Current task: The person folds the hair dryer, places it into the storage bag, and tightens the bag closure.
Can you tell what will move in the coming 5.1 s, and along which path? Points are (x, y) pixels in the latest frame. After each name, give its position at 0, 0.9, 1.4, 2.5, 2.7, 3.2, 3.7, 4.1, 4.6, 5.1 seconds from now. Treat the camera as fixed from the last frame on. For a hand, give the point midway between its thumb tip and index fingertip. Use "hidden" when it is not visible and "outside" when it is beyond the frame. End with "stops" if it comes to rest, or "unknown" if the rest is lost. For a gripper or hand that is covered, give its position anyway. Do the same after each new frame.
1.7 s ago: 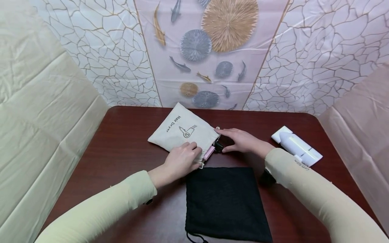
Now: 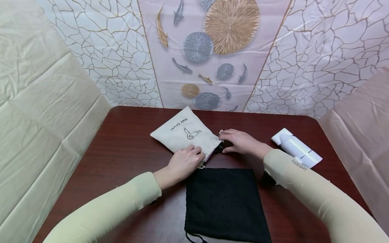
pink hair dryer with black cord: (215, 150) (210, 152) (210, 152) (210, 152) (210, 152) (210, 152) (206, 156) (207, 156) (200, 153) hidden
left hand: (204, 157) (202, 151) (204, 151) (203, 156) (202, 156) (195, 156) (193, 158) (195, 159) (190, 153) (194, 162)
right hand: (224, 146) (224, 138) (221, 138) (223, 138) (224, 139) (223, 139) (222, 150) (222, 151) (221, 147) (223, 145)

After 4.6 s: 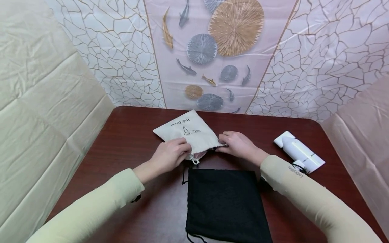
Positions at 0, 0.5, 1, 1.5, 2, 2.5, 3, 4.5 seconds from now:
beige drawstring bag printed Hair Dryer: (188, 132) (187, 133) (188, 132) (188, 132) (190, 131) (191, 134) (188, 140) (184, 144)
pink hair dryer with black cord: (203, 153) hidden hidden hidden (200, 144) (199, 137) (197, 133) hidden
left hand: (192, 153) (196, 163) (195, 162) (193, 157) (182, 148) (176, 138) (178, 136) (171, 128)
right hand: (224, 148) (225, 146) (228, 147) (230, 147) (232, 139) (232, 133) (231, 131) (224, 129)

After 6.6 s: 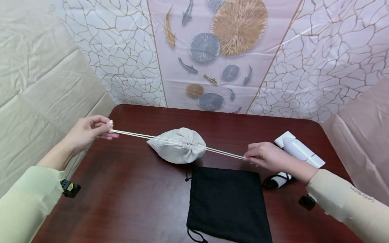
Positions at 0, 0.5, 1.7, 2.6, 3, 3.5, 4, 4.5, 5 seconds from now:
beige drawstring bag printed Hair Dryer: (180, 146) (175, 151) (170, 144) (171, 137) stops
left hand: (119, 127) (126, 142) (138, 114) (157, 121) (178, 137) (196, 174) (201, 188) (201, 184) (207, 175)
right hand: (248, 159) (231, 165) (218, 143) (211, 139) (221, 146) (238, 153) (243, 161) (253, 167) (274, 173)

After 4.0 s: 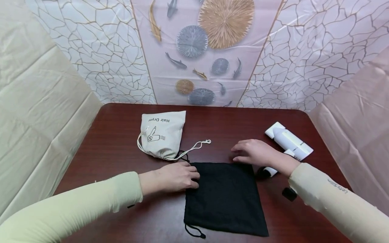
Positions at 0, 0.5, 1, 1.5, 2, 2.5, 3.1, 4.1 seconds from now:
white folding hair dryer with black cord: (286, 146) (286, 146) (286, 146) (286, 146) (286, 147) (273, 142) (250, 142) (246, 145)
left hand: (196, 184) (195, 181) (200, 171) (202, 166) (200, 165) (199, 162) (196, 161) (195, 159)
right hand: (236, 154) (245, 160) (266, 164) (278, 165) (276, 163) (262, 149) (236, 145) (233, 139)

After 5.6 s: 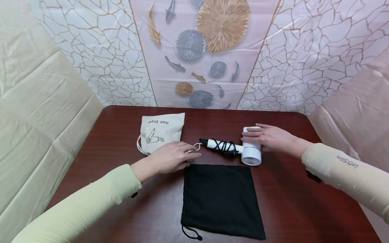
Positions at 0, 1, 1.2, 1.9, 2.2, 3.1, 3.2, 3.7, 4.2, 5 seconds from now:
white folding hair dryer with black cord: (244, 147) (236, 151) (236, 151) (231, 149) (229, 147) (223, 143) (222, 145) (219, 146) (217, 150) (214, 150)
black drawstring bag: (221, 200) (218, 202) (218, 202) (214, 202) (213, 201) stops
left hand: (199, 159) (199, 160) (199, 160) (200, 156) (201, 144) (204, 115) (203, 114) (204, 114) (205, 116) (209, 115)
right hand: (254, 144) (247, 151) (245, 152) (238, 152) (237, 151) (231, 147) (230, 148) (227, 151) (225, 155) (222, 157)

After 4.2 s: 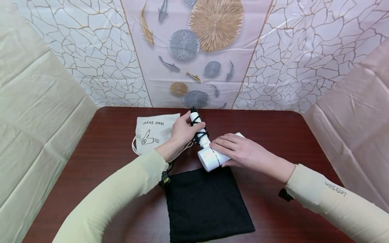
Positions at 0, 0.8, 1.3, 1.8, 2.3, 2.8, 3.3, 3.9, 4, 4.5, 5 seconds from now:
white folding hair dryer with black cord: (213, 150) (210, 150) (207, 151) (207, 151) (206, 150) (206, 149) (206, 138) (206, 138) (206, 138) (201, 138) (202, 137)
left hand: (200, 116) (204, 115) (210, 121) (210, 123) (209, 122) (212, 126) (208, 116) (191, 126) (189, 129) (188, 139) (192, 143)
right hand: (220, 155) (218, 157) (214, 160) (214, 162) (213, 162) (211, 161) (210, 148) (210, 145) (210, 145) (207, 142) (212, 145)

